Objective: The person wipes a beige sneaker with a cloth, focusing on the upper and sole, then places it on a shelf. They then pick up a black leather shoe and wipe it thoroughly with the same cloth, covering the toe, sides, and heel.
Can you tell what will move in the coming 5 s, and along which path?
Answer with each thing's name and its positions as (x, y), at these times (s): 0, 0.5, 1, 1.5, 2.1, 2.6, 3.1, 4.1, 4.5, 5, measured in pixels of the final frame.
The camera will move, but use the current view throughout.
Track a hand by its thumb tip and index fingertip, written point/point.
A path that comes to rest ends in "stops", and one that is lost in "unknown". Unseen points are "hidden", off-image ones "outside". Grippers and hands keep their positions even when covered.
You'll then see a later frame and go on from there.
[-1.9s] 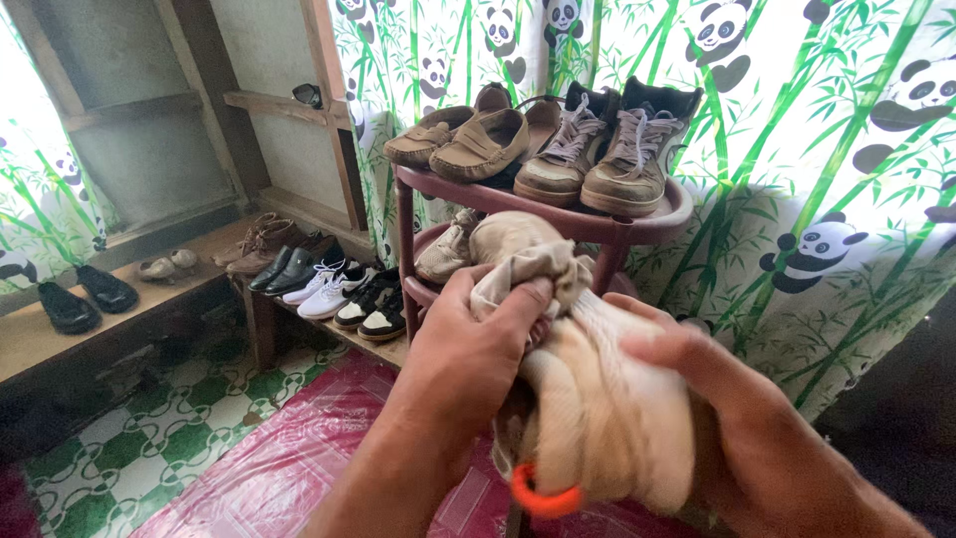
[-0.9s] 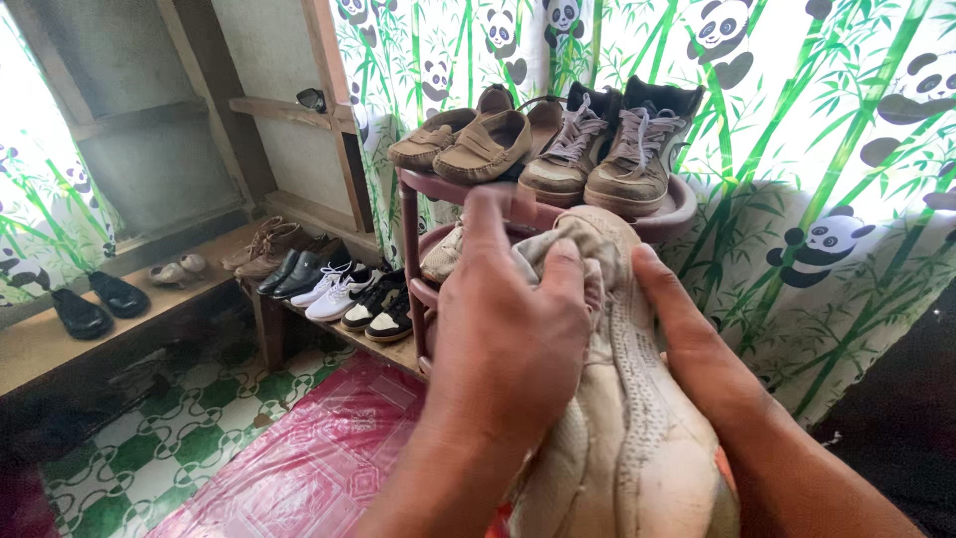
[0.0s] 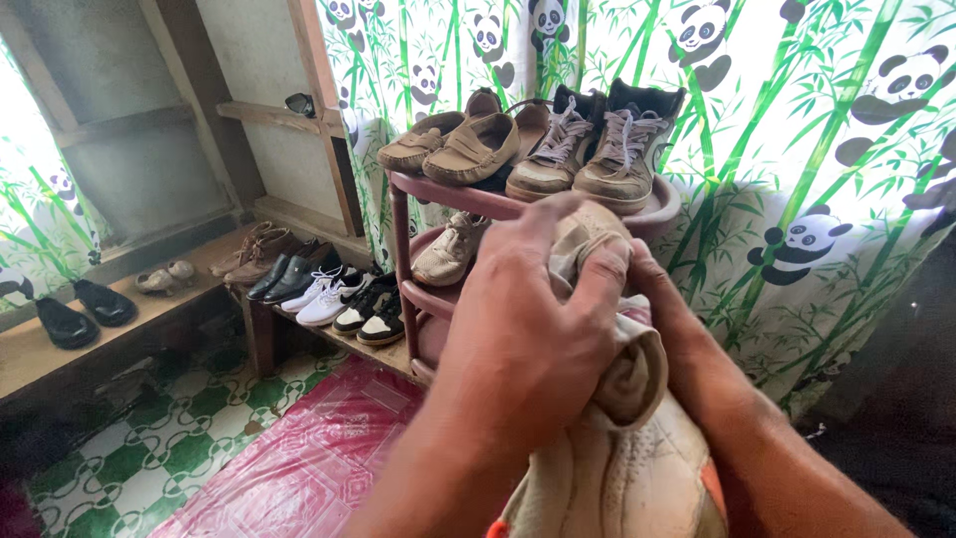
beige sneaker with orange heel loop: (627, 441) (636, 422) (659, 405) (615, 390) (658, 456) (632, 386) (681, 441) (626, 427) (630, 402) (617, 393)
off-white wiping cloth: (612, 314) (598, 287) (626, 316) (565, 277) (680, 335) (570, 244) (655, 349) (603, 322) (582, 318) (557, 292)
left hand: (613, 242)/(578, 206) (538, 201)/(575, 227) (617, 353)/(613, 347) (566, 270)/(549, 260) (729, 364)/(665, 260) (583, 248)/(544, 187) (699, 384)/(684, 363) (593, 345)/(623, 294) (586, 358)/(586, 357) (549, 301)/(561, 284)
right hand: (648, 255)/(562, 295) (672, 242)/(601, 275) (672, 237)/(585, 261) (651, 244)/(573, 293) (655, 301)/(589, 258) (658, 236)/(577, 281) (672, 233)/(592, 261) (635, 277)/(593, 265) (631, 261)/(566, 308) (625, 248)/(556, 300)

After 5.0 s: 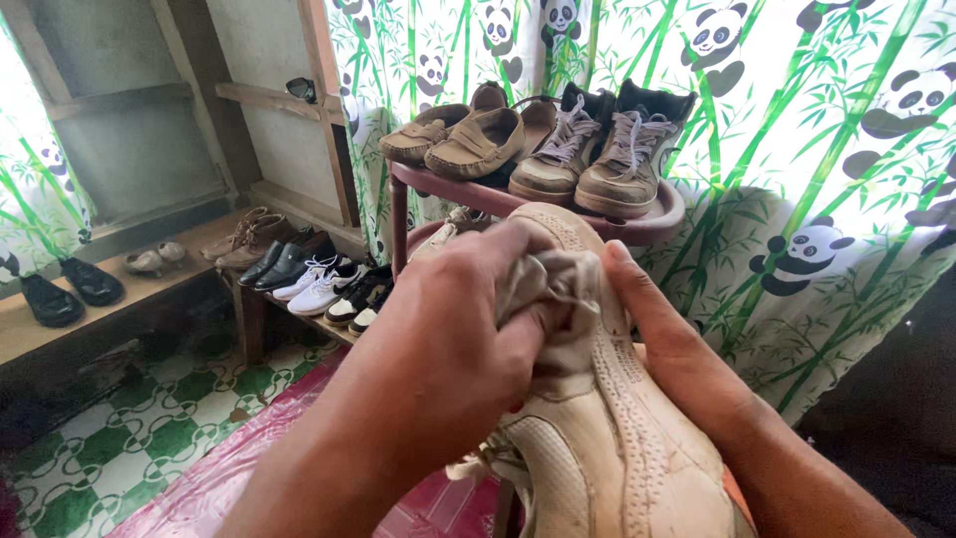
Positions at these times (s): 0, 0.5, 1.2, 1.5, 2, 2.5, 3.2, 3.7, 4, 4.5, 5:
beige sneaker with orange heel loop: (612, 403) (622, 454) (625, 414) (602, 370) (614, 378) (617, 385) (590, 368) (607, 388) (610, 401) (628, 438) (624, 410)
off-white wiping cloth: (556, 299) (622, 357) (628, 286) (581, 211) (560, 342) (556, 312) (535, 249) (571, 292) (572, 329) (591, 372) (582, 339)
left hand: (547, 308)/(560, 290) (613, 368)/(626, 334) (637, 311)/(611, 279) (591, 239)/(578, 173) (561, 383)/(574, 338) (607, 323)/(566, 304) (563, 274)/(573, 225) (604, 333)/(585, 284) (612, 362)/(617, 329) (595, 418)/(609, 389) (612, 401)/(596, 309)
right hand: (627, 254)/(554, 304) (624, 231)/(547, 290) (681, 240)/(598, 243) (673, 234)/(551, 299) (676, 240)/(564, 300) (684, 236)/(590, 257) (667, 247)/(569, 315) (660, 245)/(568, 287) (669, 243)/(573, 256) (670, 249)/(576, 276) (674, 249)/(568, 275)

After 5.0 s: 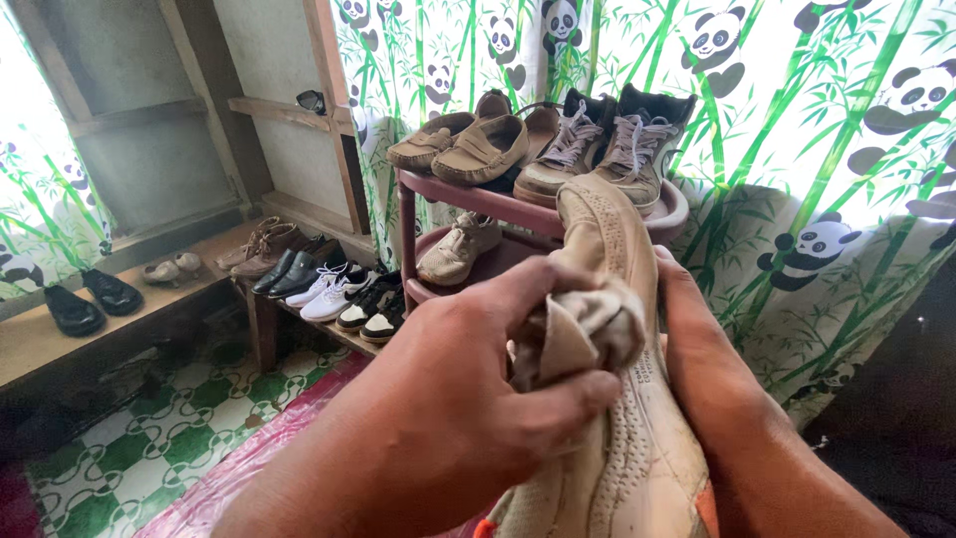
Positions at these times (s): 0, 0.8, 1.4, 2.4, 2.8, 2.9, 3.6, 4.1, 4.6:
beige sneaker with orange heel loop: (627, 403) (604, 387) (614, 419) (595, 407) (591, 412) (593, 421) (574, 378) (542, 298) (558, 350)
off-white wiping cloth: (583, 332) (559, 264) (592, 322) (578, 252) (562, 245) (577, 255) (552, 191) (492, 45) (550, 150)
left hand: (611, 390)/(597, 303) (572, 311)/(559, 296) (578, 355)/(576, 349) (582, 272)/(583, 247) (589, 241)/(585, 253) (612, 237)/(613, 236) (570, 199)/(551, 201) (516, 29)/(492, 39) (544, 171)/(533, 152)
right hand: (672, 245)/(570, 272) (647, 273)/(561, 328) (620, 290)/(576, 274) (626, 283)/(565, 313) (614, 282)/(547, 313) (614, 285)/(557, 292) (616, 240)/(550, 292) (597, 123)/(521, 155) (614, 171)/(541, 235)

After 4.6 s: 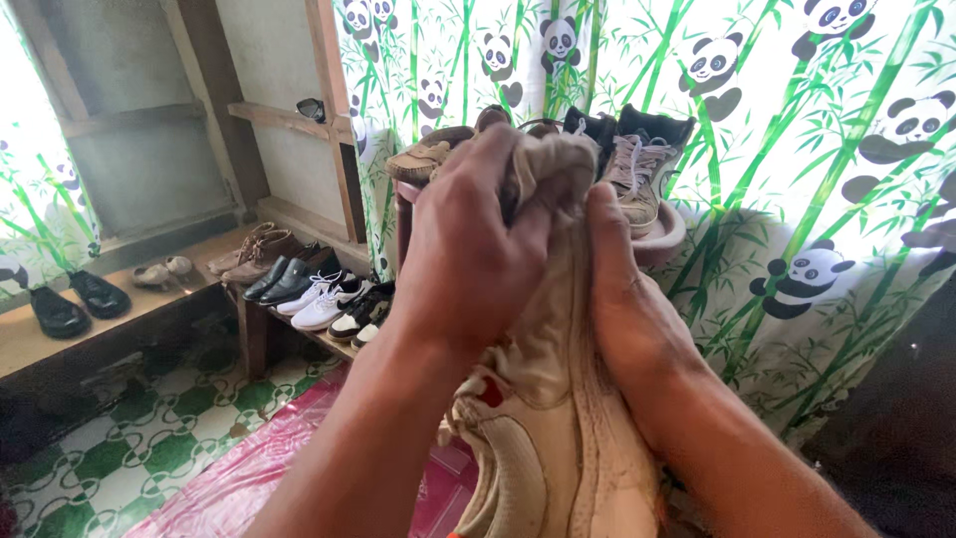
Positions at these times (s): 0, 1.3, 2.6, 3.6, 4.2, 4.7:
beige sneaker with orange heel loop: (553, 366) (517, 306) (567, 310) (574, 330) (565, 306) (515, 260)
off-white wiping cloth: (550, 172) (461, 250) (524, 292) (549, 303) (562, 328) (620, 312)
left hand: (543, 191)/(533, 173) (518, 268)/(500, 233) (549, 312)/(547, 328) (559, 334)/(553, 288) (570, 339)/(580, 315) (610, 340)/(631, 354)
right hand: (611, 194)/(538, 253) (570, 258)/(546, 269) (607, 259)/(539, 271) (587, 245)/(536, 287) (604, 242)/(544, 278) (601, 249)/(551, 286)

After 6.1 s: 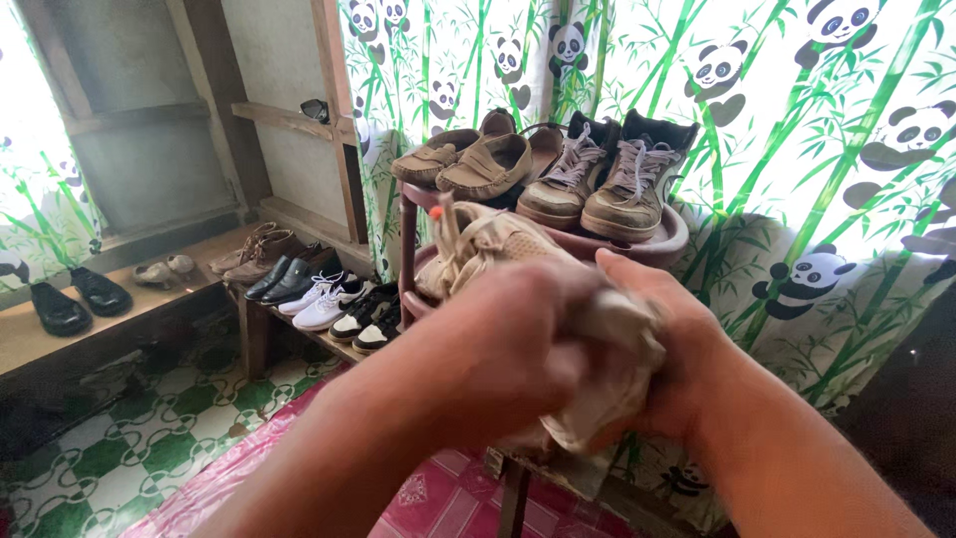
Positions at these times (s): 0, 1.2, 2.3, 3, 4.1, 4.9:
beige sneaker with orange heel loop: (515, 254) (514, 316) (492, 340) (493, 375) (512, 305) (539, 291)
off-white wiping cloth: (615, 344) (456, 317) (417, 347) (430, 389) (474, 311) (496, 303)
left hand: (594, 358)/(623, 353) (460, 349)/(444, 313) (457, 353)/(450, 335) (450, 419)/(460, 383) (481, 322)/(474, 309) (518, 325)/(500, 298)
right hand: (598, 251)/(543, 273) (549, 283)/(501, 290) (533, 336)/(494, 336) (523, 383)/(492, 378) (521, 329)/(520, 337) (544, 325)/(540, 330)

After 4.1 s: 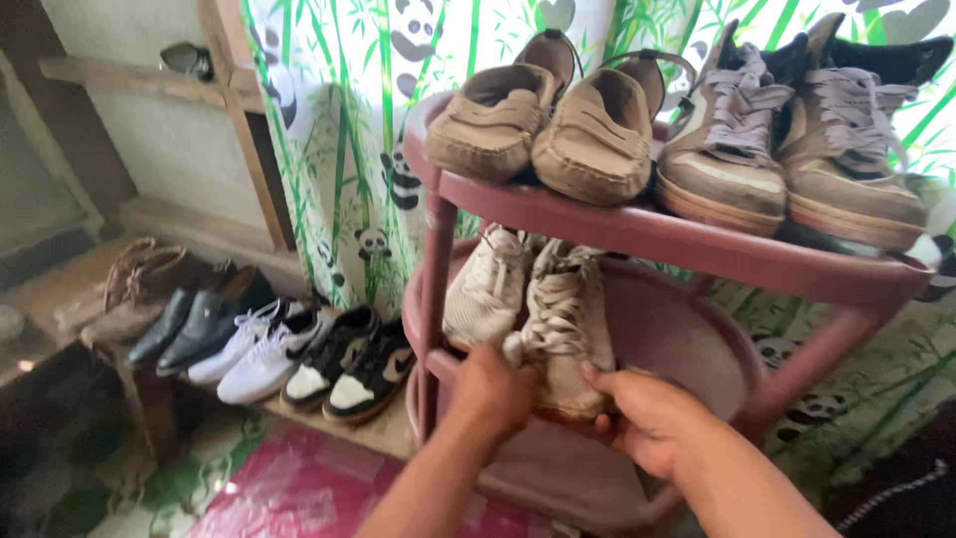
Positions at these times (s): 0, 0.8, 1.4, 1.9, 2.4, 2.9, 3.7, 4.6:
beige sneaker with orange heel loop: (565, 329) (573, 292) (579, 289) (559, 323) (559, 323) hidden hidden hidden
off-white wiping cloth: (515, 350) (541, 330) (506, 297) (466, 351) (266, 403) outside outside outside
left hand: (535, 369)/(510, 344) (583, 360)/(542, 319) (532, 305)/(495, 294) (486, 321)/(452, 309) (209, 365)/(236, 383) outside outside outside
right hand: (585, 363)/(580, 371) (588, 336)/(580, 342) (561, 321)/(591, 325) (543, 322)/(561, 344) (301, 355)/(281, 401) outside outside outside

